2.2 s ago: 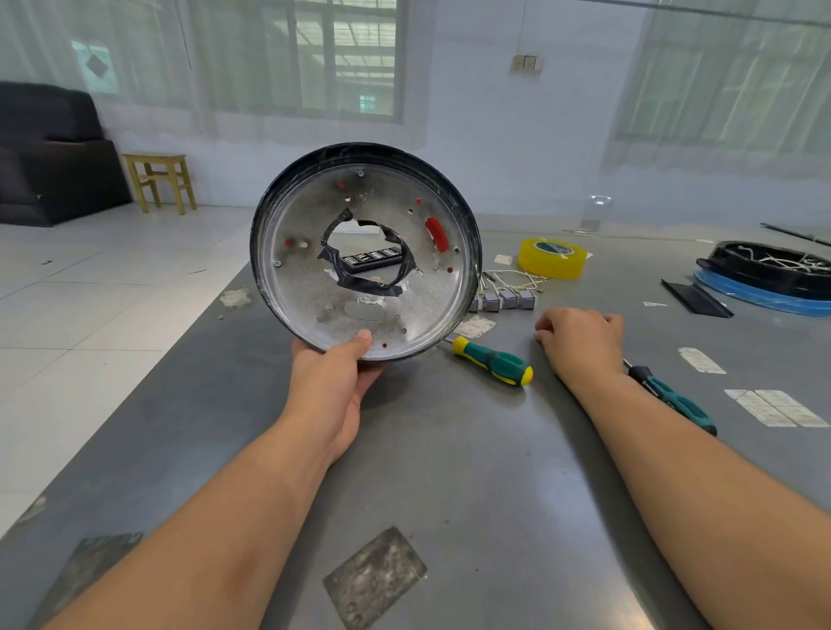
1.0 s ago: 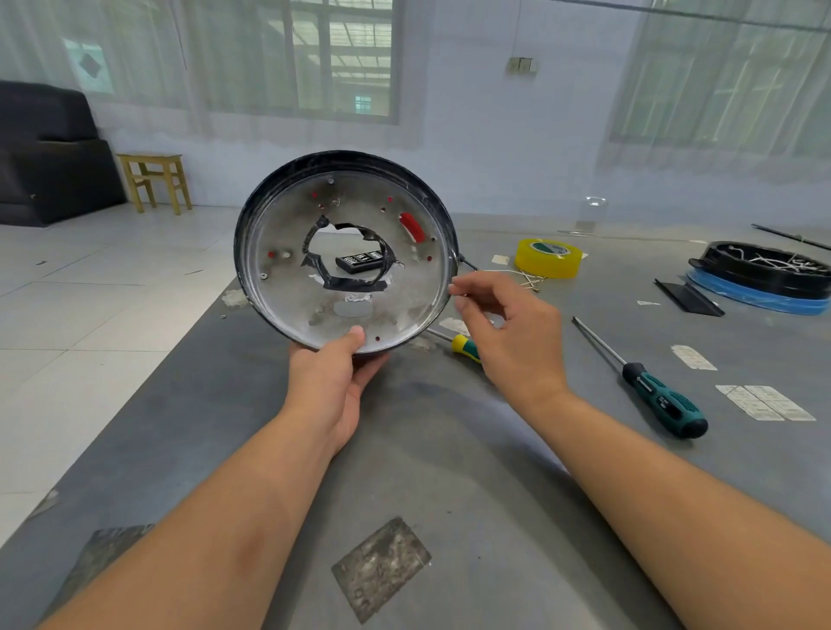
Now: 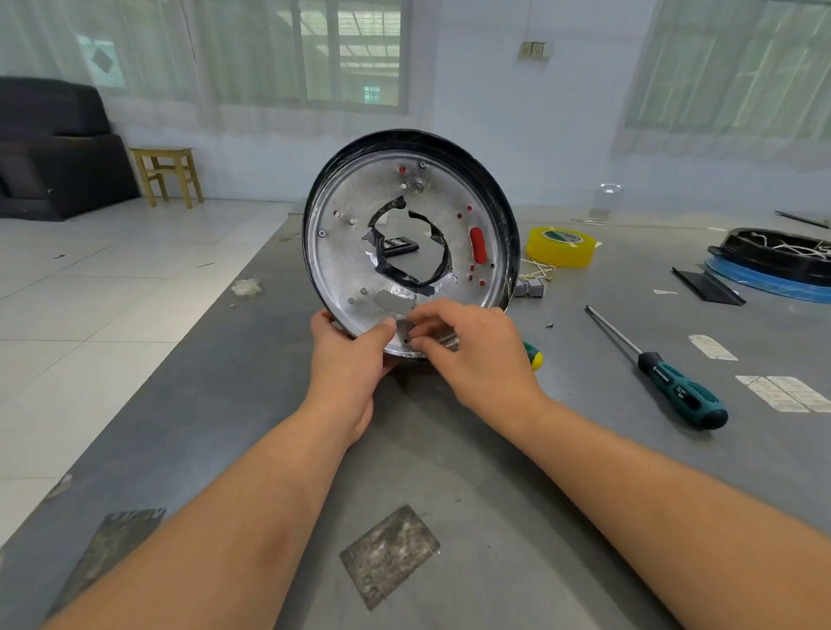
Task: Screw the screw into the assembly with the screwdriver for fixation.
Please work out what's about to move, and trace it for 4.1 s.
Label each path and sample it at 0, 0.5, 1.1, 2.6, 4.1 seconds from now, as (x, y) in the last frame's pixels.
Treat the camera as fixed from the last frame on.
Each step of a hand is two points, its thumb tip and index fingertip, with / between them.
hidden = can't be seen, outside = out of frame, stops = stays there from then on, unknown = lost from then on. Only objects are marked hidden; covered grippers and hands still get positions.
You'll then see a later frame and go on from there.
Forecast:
round red and black metal housing assembly: (410, 244) (419, 246) (424, 247) (420, 245) (303, 235)
green and yellow screwdriver: (530, 355) (530, 355) (530, 355) (530, 355) (433, 352)
left hand: (391, 321)/(356, 303) (395, 323)/(362, 305) (401, 322)/(358, 302) (392, 322)/(357, 302) (322, 313)/(296, 301)
right hand: (414, 337)/(407, 318) (413, 338)/(408, 318) (415, 342)/(416, 315) (415, 332)/(418, 332) (436, 355)/(439, 357)

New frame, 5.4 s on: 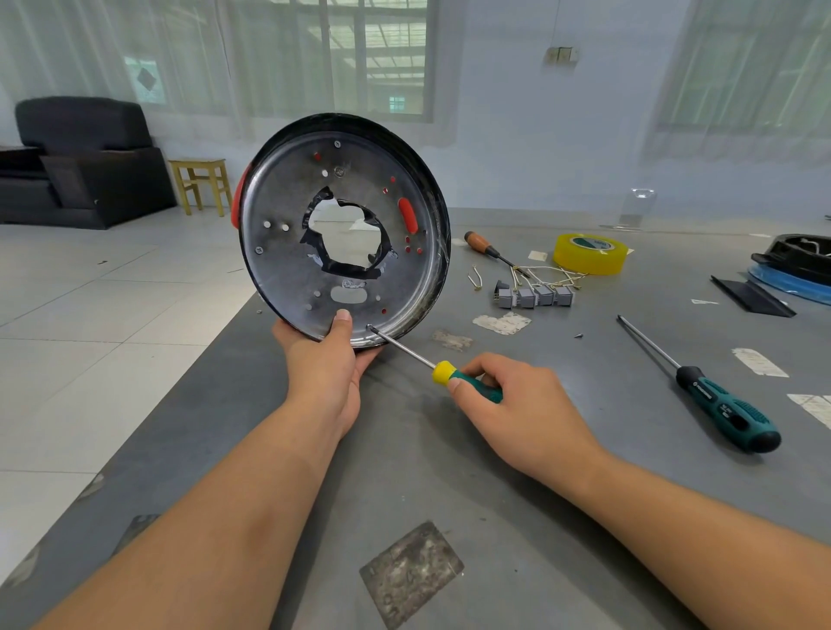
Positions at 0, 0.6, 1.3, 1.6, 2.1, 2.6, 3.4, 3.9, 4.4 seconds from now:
round red and black metal housing assembly: (343, 233) (363, 229) (367, 235) (374, 237) (384, 244) (395, 250) stops
green and yellow screwdriver: (454, 378) (457, 379) (457, 373) (456, 383) (467, 374) (464, 389) stops
small metal screw: (369, 326) (372, 326) (377, 332) (379, 334) (381, 336) (386, 340) stops
left hand: (347, 315)/(314, 304) (353, 311)/(314, 293) (353, 314)/(316, 301) (357, 312)/(320, 298) (362, 317)/(326, 299) (372, 317)/(334, 297) stops
right hand: (455, 376)/(459, 384) (453, 374)/(458, 383) (447, 383)/(471, 382) (448, 365)/(457, 370) (463, 364)/(491, 388) (466, 363)/(483, 411) (458, 393)/(486, 386) (459, 394)/(479, 383) (459, 386)/(469, 372)

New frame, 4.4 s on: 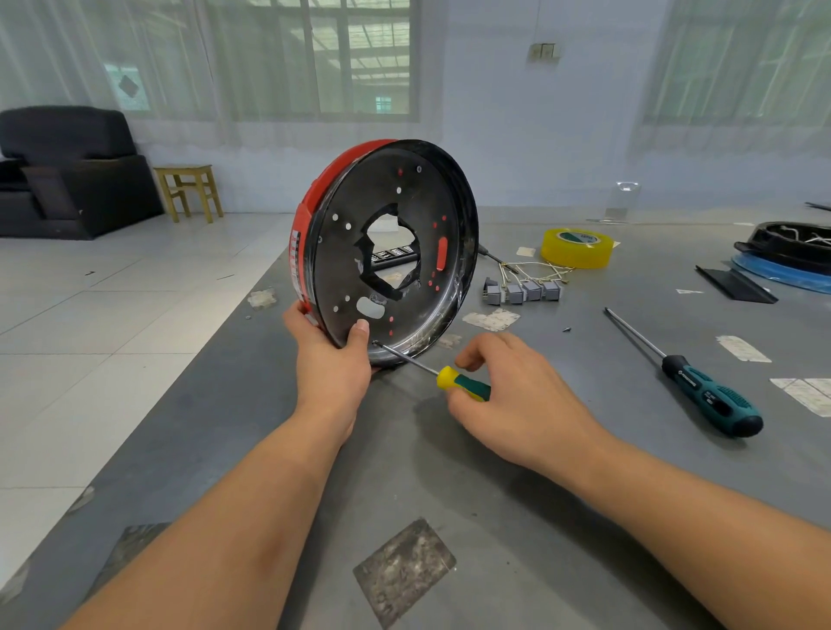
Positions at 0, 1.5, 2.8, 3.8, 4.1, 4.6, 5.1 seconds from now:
round red and black metal housing assembly: (384, 253) (344, 251) (352, 251) (350, 251) (350, 251) (351, 250) (345, 248)
green and yellow screwdriver: (457, 382) (455, 342) (459, 342) (459, 344) (457, 341) (457, 345) (462, 337)
small metal screw: (377, 342) (360, 341) stops
left hand: (359, 321)/(323, 301) (337, 321)/(305, 310) stops
right hand: (448, 383)/(458, 370) (491, 320)/(503, 332) (487, 349)/(504, 324) (485, 362)/(502, 311) (481, 322)/(504, 331) (477, 341)/(501, 340) (485, 324)/(506, 330)

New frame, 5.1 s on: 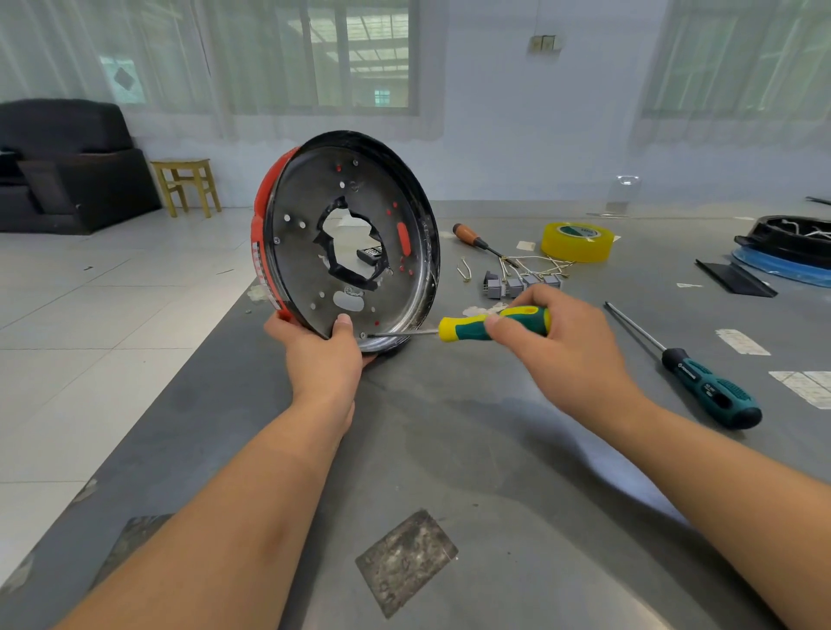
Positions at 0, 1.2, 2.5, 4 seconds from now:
round red and black metal housing assembly: (345, 242) (442, 266) (454, 256) (439, 251)
green and yellow screwdriver: (465, 329) (580, 356) stops
left hand: (340, 316)/(304, 308) (336, 274)/(377, 285) (462, 336)/(416, 324) (443, 333)/(419, 321)
right hand: (486, 317)/(506, 323) (555, 271)/(531, 299) (488, 338)/(501, 320) (489, 317)/(468, 332)

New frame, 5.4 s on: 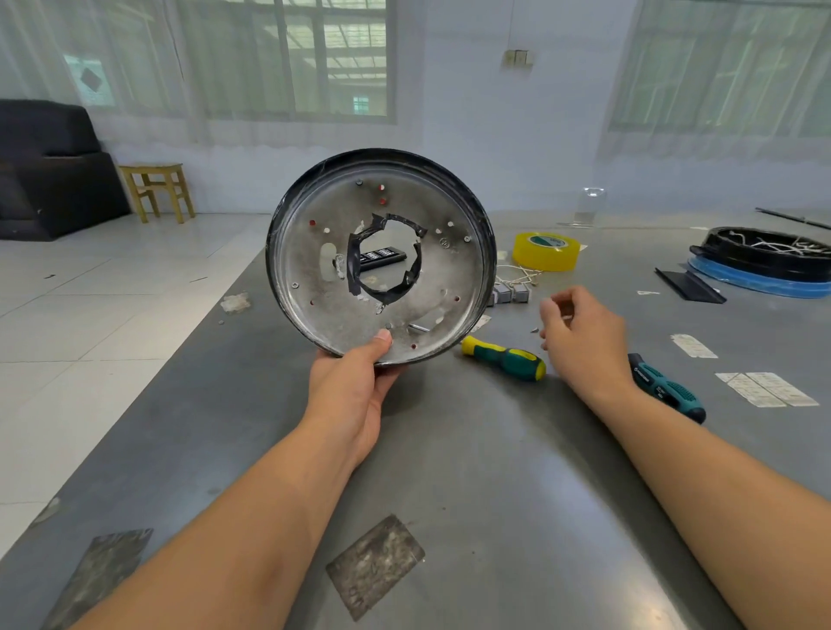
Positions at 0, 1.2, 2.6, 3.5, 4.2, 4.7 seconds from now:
round red and black metal housing assembly: (382, 256) (366, 258) (402, 254) (413, 256) (415, 258) (405, 256)
small metal screw: (535, 331) (420, 310) (402, 355) stops
left hand: (388, 335)/(373, 324) (372, 333)/(345, 315) (384, 336)/(358, 312) stops
right hand: (545, 298)/(542, 310) (427, 315)/(426, 307) (401, 341)/(413, 342) (409, 341)/(412, 344) (408, 343)/(423, 355) (409, 345)/(416, 347)

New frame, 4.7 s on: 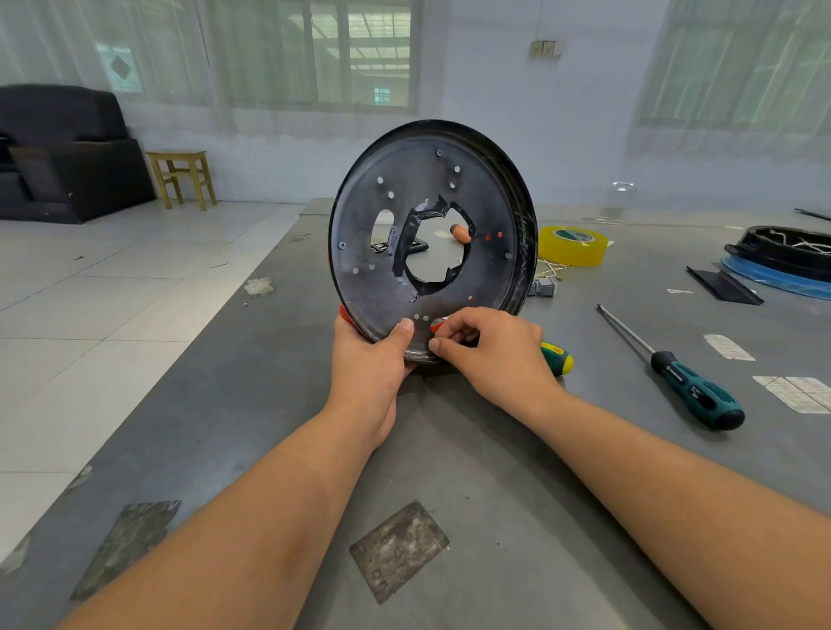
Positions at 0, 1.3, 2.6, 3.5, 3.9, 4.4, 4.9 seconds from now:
round red and black metal housing assembly: (434, 243) (436, 242) (415, 241) (415, 244) (412, 246) (373, 243) (343, 240)
green and yellow screwdriver: (553, 357) (553, 357) (553, 357) (553, 357) (553, 357) (508, 342) (498, 337)
small metal screw: (432, 340) (434, 340) (431, 335) (430, 339) (430, 341) (402, 334) (378, 330)
left hand: (408, 326)/(380, 302) (411, 326)/(382, 299) (406, 322)/(373, 303) (402, 322)/(368, 306) (402, 323)/(368, 308) (374, 318)/(342, 304) (351, 313)/(316, 302)
right hand: (434, 332)/(441, 335) (433, 330)/(447, 341) (434, 326)/(440, 340) (437, 327)/(438, 343) (440, 324)/(439, 341) (504, 339)/(519, 318) (507, 348)/(518, 327)

